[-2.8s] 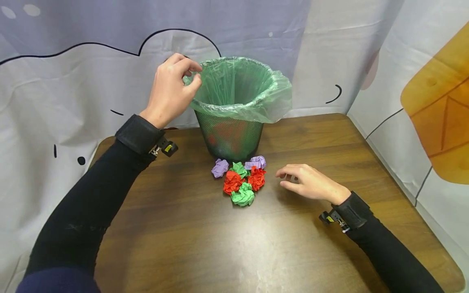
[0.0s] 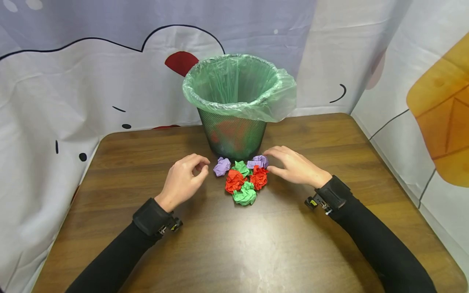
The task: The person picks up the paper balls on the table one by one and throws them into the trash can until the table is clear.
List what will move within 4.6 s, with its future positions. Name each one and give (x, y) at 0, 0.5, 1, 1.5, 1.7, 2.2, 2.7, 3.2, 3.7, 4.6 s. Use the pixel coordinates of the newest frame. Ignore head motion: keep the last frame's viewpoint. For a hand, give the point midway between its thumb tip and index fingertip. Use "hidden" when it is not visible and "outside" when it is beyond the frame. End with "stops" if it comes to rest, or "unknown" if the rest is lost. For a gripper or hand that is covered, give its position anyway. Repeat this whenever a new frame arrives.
purple crumpled paper ball: (259, 162) (259, 162) (258, 161) (259, 163) (261, 162) (265, 157) (267, 149) (266, 134) (266, 108) (257, 62)
left hand: (205, 166) (205, 169) (204, 170) (203, 171) (202, 171) (203, 172) (204, 173) stops
right hand: (262, 161) (258, 159) (255, 159) (256, 160) (259, 159) (264, 155) (266, 149) (267, 134) (268, 107) (258, 62)

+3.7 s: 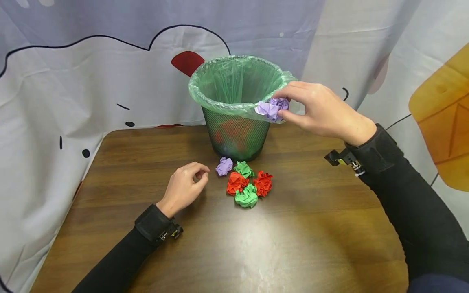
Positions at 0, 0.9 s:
purple crumpled paper ball: (272, 109) (264, 64)
right hand: (273, 108) (265, 64)

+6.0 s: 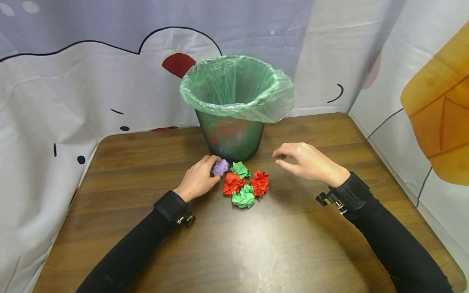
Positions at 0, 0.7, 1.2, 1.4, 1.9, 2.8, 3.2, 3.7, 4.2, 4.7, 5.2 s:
purple crumpled paper ball: (221, 168) (218, 168) (213, 163) (213, 159) (210, 143) (201, 103) (199, 87) (198, 70) (200, 61) hidden hidden
left hand: (218, 167) (216, 167) (211, 161) (210, 158) (206, 142) (196, 103) (195, 87) (193, 68) (195, 62) (200, 70) (195, 89)

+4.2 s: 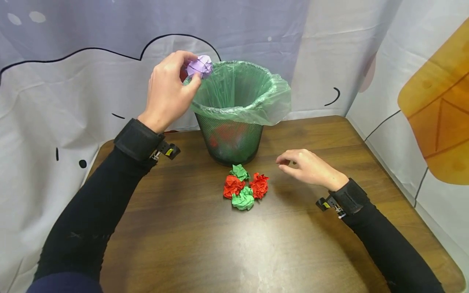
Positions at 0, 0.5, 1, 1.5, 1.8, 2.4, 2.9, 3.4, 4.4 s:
left hand: (195, 68) (200, 74) (196, 93) (190, 109) (192, 123) (196, 146) (196, 155) (198, 160) (198, 165)
right hand: (275, 166) (275, 167) (274, 169) (271, 173) (269, 176) (266, 179) (261, 181) stops

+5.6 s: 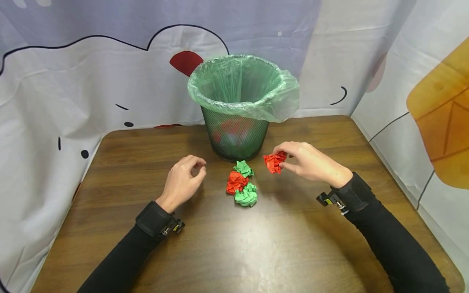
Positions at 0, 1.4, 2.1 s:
red crumpled paper ball: (275, 162) (274, 93) (260, 71)
right hand: (274, 161) (275, 94) (259, 71)

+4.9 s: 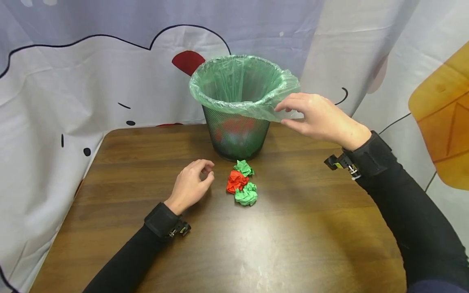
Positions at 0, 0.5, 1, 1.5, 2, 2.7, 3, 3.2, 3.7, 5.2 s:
red crumpled paper ball: (237, 181) (237, 181) (237, 181) (237, 181) (237, 181) (238, 185) (238, 184) (236, 183) (231, 175) (202, 108)
left hand: (211, 170) (215, 170) (219, 172) (223, 176) (231, 178) (233, 180) (231, 178) (229, 177) (224, 171) (192, 104)
right hand: (276, 119) (273, 135) (274, 148) (276, 159) (275, 165) (277, 166) stops

